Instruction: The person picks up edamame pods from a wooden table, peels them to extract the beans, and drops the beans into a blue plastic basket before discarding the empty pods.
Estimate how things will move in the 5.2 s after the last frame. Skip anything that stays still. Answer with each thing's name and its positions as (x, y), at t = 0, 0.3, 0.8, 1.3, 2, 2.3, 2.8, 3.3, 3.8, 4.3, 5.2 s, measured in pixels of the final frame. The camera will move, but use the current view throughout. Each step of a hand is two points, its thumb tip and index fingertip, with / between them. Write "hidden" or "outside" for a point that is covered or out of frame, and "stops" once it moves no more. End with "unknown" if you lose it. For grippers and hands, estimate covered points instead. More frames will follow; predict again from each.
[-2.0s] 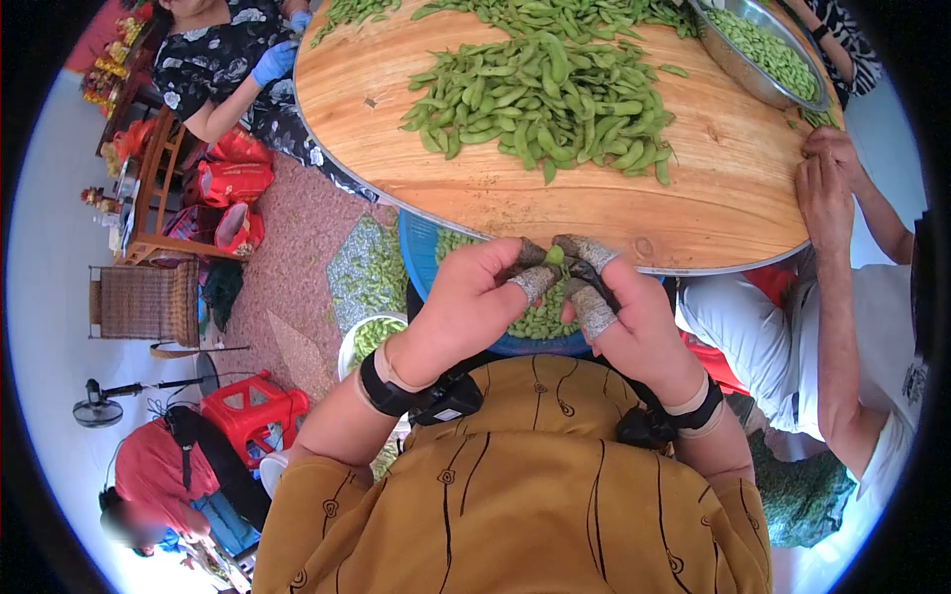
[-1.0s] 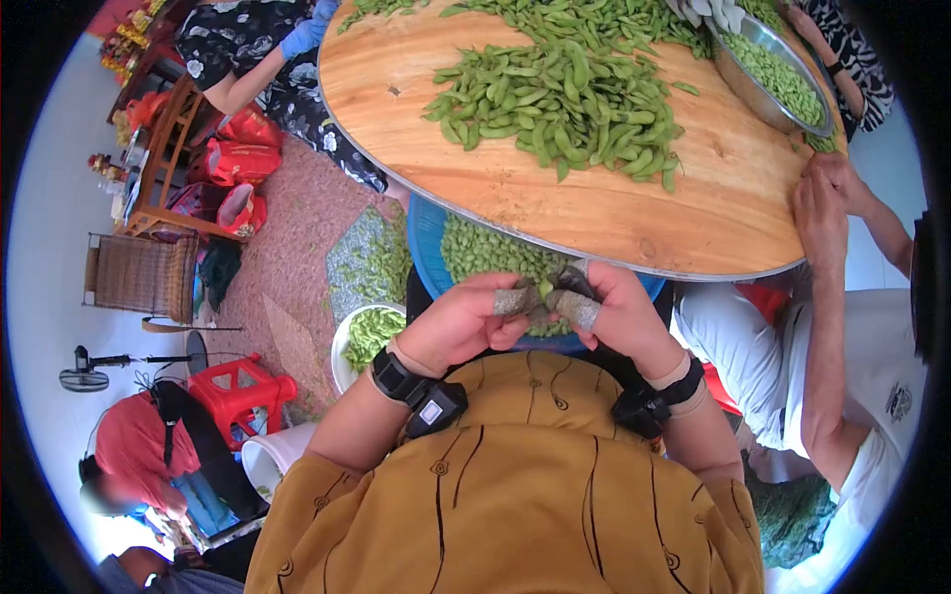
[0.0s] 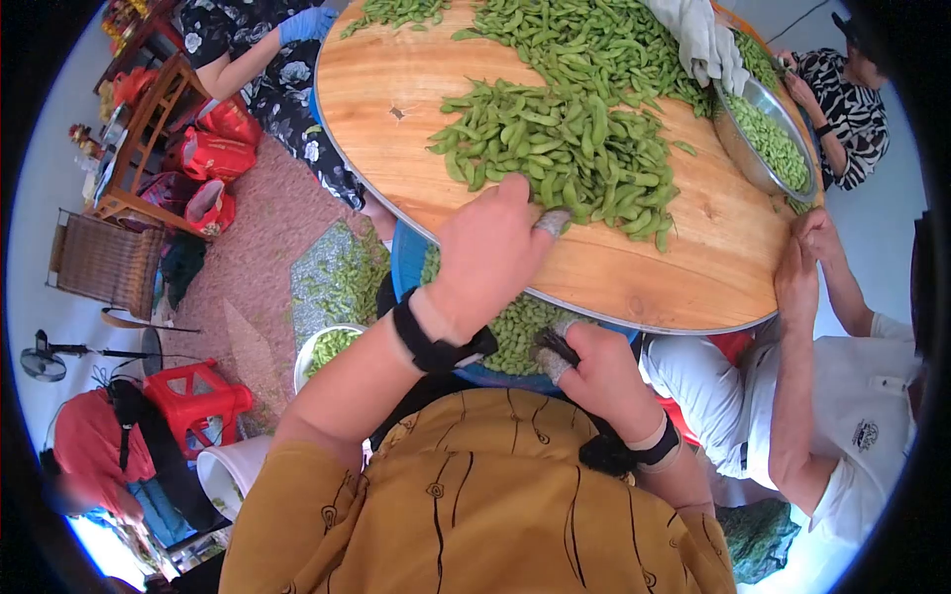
green edamame pod: hidden hidden hidden (565, 298) (570, 326) (555, 323) (536, 339) (528, 345) (517, 356) hidden hidden
small black peeling tool: (557, 346) (576, 349) (617, 299) (588, 317) (578, 327) (574, 331) (573, 337) (553, 338) (552, 338) (557, 335) (565, 345)
left hand: (542, 219)/(521, 210) (517, 226)/(508, 212) (554, 337)/(561, 309) (544, 322)/(554, 318) (552, 349)/(552, 354) (530, 342)/(528, 330) (504, 362)/(525, 363) (503, 361)/(519, 365) (492, 365)/(504, 365) (487, 360)/(505, 362) (509, 360)/(520, 365)
right hand: (553, 362)/(566, 350) (562, 364)/(574, 349) (597, 307)/(588, 306) (582, 341)/(568, 304) (588, 349)/(563, 331) (571, 349)/(553, 331) (547, 355)/(567, 326) (542, 356)/(553, 337) (541, 356)/(543, 337) (541, 350)/(552, 332) (553, 361)/(555, 350)

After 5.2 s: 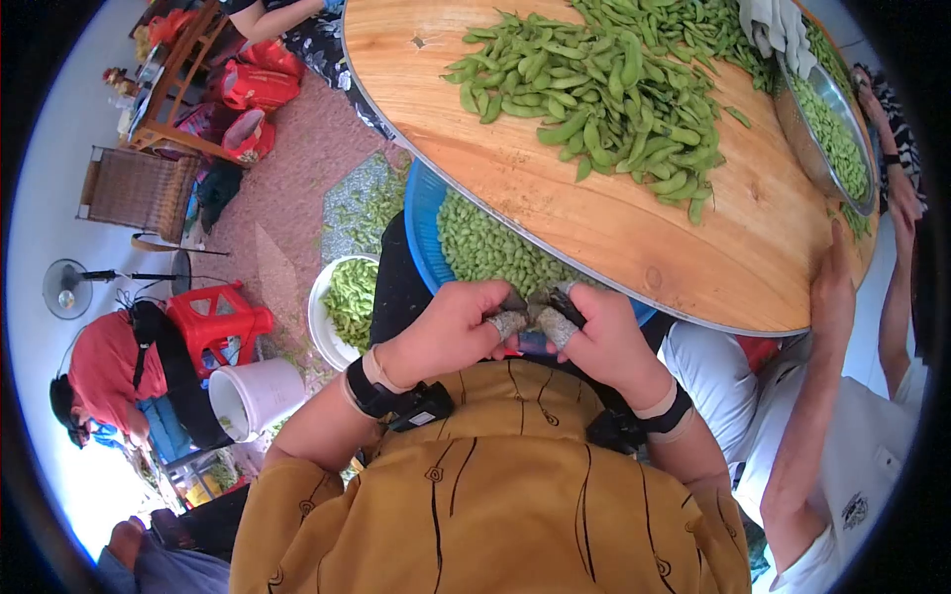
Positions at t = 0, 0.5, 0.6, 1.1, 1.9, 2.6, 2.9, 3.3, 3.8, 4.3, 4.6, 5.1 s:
green edamame pod: hidden (494, 319) (441, 301) hidden hidden hidden hidden hidden hidden hidden hidden hidden
green edamame pod: hidden hidden hidden hidden (584, 243) (549, 255) (550, 265) (544, 271) (527, 273) (511, 275) (511, 275) (515, 308)
small black peeling tool: (566, 307) (545, 310) (547, 301) (564, 304) (618, 260) (588, 257) (580, 275) (591, 284) (473, 315) (547, 270) (544, 274) (552, 296)
left hand: (502, 313)/(512, 320) (475, 319)/(480, 327) (419, 305)/(420, 306) (561, 164)/(581, 150) (550, 266)/(578, 243) (540, 277)/(544, 255) (518, 275)/(524, 260) (534, 299)/(532, 287) (495, 303)/(500, 297) (474, 298)/(483, 281) (474, 298)/(479, 286) (503, 333)/(491, 344)
right hand: (550, 323)/(555, 311) (521, 329)/(531, 304) (531, 316)/(540, 293) (558, 320)/(571, 303) (613, 292)/(599, 231) (578, 278)/(555, 252) (575, 293)/(552, 269) (580, 308)/(564, 270) (455, 337)/(442, 293) (521, 293)/(526, 286) (516, 300)/(516, 284) (524, 317)/(522, 311)

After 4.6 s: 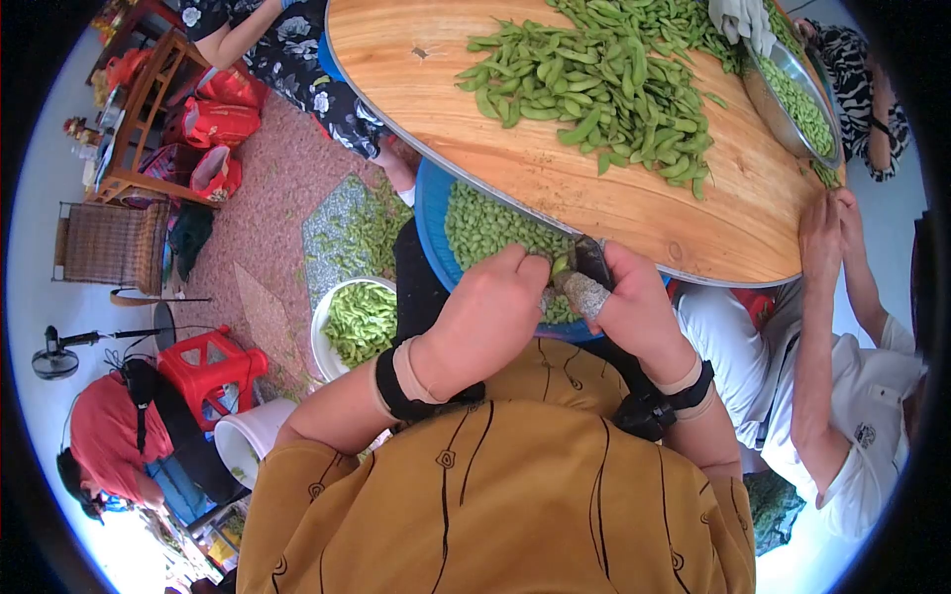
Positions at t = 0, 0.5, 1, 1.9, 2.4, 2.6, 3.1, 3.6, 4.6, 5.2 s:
green edamame pod: (560, 267) (572, 297) (569, 285) (497, 294) (463, 297) hidden hidden hidden hidden hidden
green edamame pod: hidden hidden hidden hidden hidden hidden hidden hidden (598, 250) (584, 281)
small black peeling tool: (591, 261) (605, 280) (605, 288) (591, 286) (570, 300) (572, 293) (610, 300) (668, 243) (623, 263) (613, 277)
left hand: (526, 296)/(530, 283) (565, 322)/(551, 336) (557, 289)/(557, 308) (517, 301)/(551, 297) (444, 314)/(460, 298) (445, 280)/(451, 260) (590, 182)/(593, 172) (599, 243)/(610, 245) (564, 258)/(580, 243) (556, 274)/(571, 278)
right hand: (570, 289)/(565, 276) (584, 303)/(578, 299) (579, 302)/(581, 286) (578, 307)/(589, 285) (573, 311)/(578, 298) (575, 311)/(580, 296) (604, 311)/(619, 304) (640, 252)/(634, 248) (616, 286)/(598, 241) (590, 302)/(585, 269)

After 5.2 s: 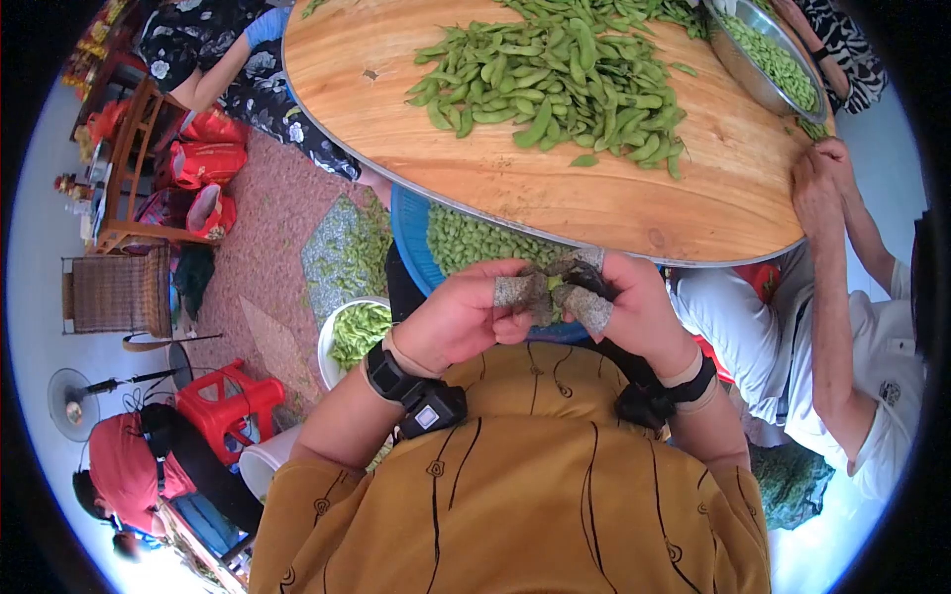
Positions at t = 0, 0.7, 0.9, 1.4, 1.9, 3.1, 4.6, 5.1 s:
short green edamame pod: (584, 160) (584, 160) (584, 160) (595, 196) (573, 239) (550, 264) hidden hidden
small black peeling tool: (585, 276) (553, 303) (576, 298) (642, 258) (620, 247) (584, 268) (606, 253) (600, 247)
left hand: (523, 281)/(541, 282) (428, 298)/(425, 287) (548, 209)/(566, 185) (546, 204)/(573, 177) (558, 260)/(568, 267) (531, 274)/(544, 283) (547, 242)/(561, 225) (541, 254)/(564, 238)
right hand: (563, 305)/(555, 271) (554, 315)/(554, 301) (575, 315)/(581, 300) (612, 278)/(608, 245) (604, 274)/(594, 228) (562, 294)/(556, 264) (590, 269)/(592, 236) (585, 278)/(583, 220)

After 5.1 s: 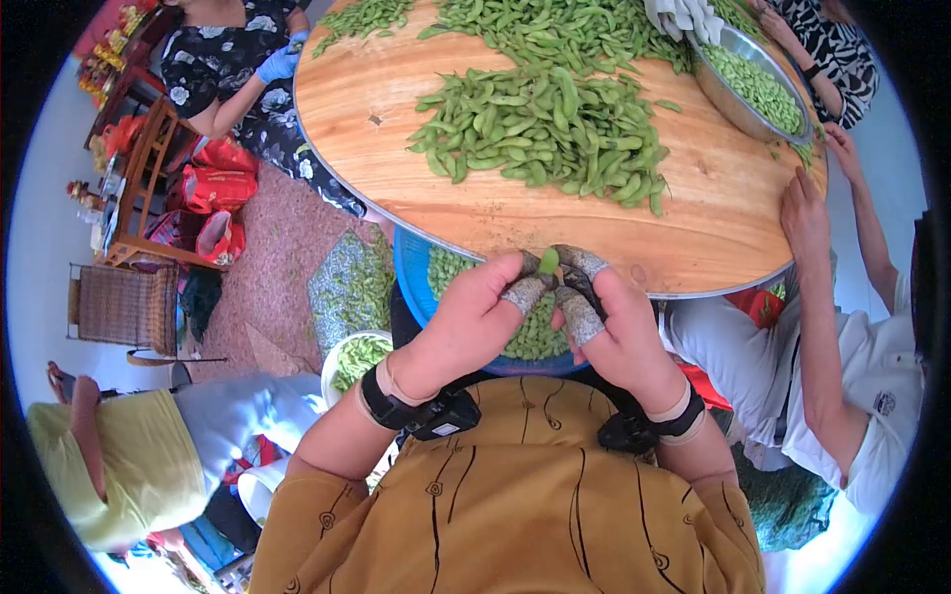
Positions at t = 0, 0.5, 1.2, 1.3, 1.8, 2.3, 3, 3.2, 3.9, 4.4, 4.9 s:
green edamame pod: (548, 263) (559, 297) (536, 306) (540, 305) (530, 333) hidden hidden hidden hidden hidden hidden
green edamame pod: hidden hidden hidden hidden hidden hidden hidden hidden (556, 253) (558, 265) (557, 278)
small black peeling tool: (580, 284) (582, 299) (570, 304) (573, 305) (553, 321) (558, 320) (547, 324) (567, 329) (602, 257) (586, 272) (585, 282)
left hand: (525, 291)/(547, 276) (525, 309)/(525, 299) (513, 291)/(532, 321) (524, 313)/(538, 329) (510, 354)/(525, 359) (499, 339)/(501, 343) (447, 261)/(443, 245) (493, 161)/(507, 137) (536, 287)/(548, 280) (519, 280)/(538, 268) (539, 290)/(561, 294)
right hand: (565, 312)/(564, 259) (579, 312)/(555, 278) (572, 318)/(548, 302) (573, 323)/(549, 310) (548, 339)/(558, 318) (541, 348)/(546, 337) (536, 341)/(554, 327) (554, 341)/(572, 330) (582, 278)/(572, 244) (586, 298)/(557, 257) (580, 304)/(556, 272)

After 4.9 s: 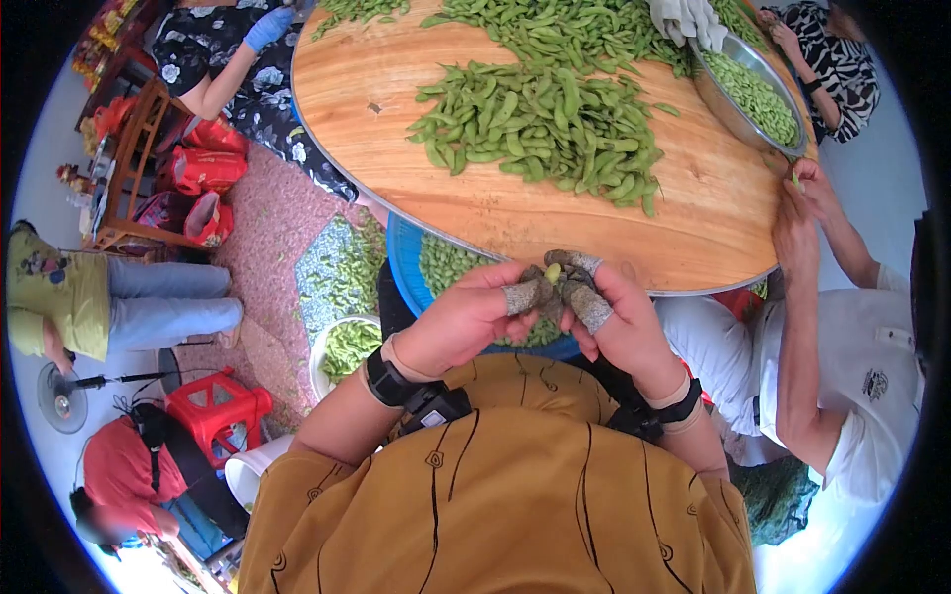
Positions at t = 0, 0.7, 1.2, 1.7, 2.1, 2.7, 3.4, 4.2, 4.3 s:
green edamame pod: (551, 273) (544, 295) (544, 318) hidden hidden hidden hidden hidden hidden
green edamame pod: hidden hidden hidden hidden hidden (541, 245) (540, 278) (549, 271) (547, 272)
small black peeling tool: (578, 278) (564, 305) (580, 297) (535, 316) (550, 310) (580, 258) (589, 273) (574, 279) (573, 278)
left hand: (535, 284)/(555, 288) (529, 307)/(538, 306) (518, 309)/(538, 333) (466, 337)/(457, 340) (529, 206)/(514, 194) (507, 257)/(520, 251) (514, 294)/(540, 283) (512, 297)/(533, 286) (511, 300)/(530, 284)
right hand: (572, 299)/(551, 266) (561, 319)/(539, 297) (560, 316)/(551, 306) (540, 330)/(538, 310) (552, 331)/(552, 310) (563, 273)/(564, 243) (568, 286)/(567, 265) (570, 302)/(553, 276) (569, 302)/(552, 274)

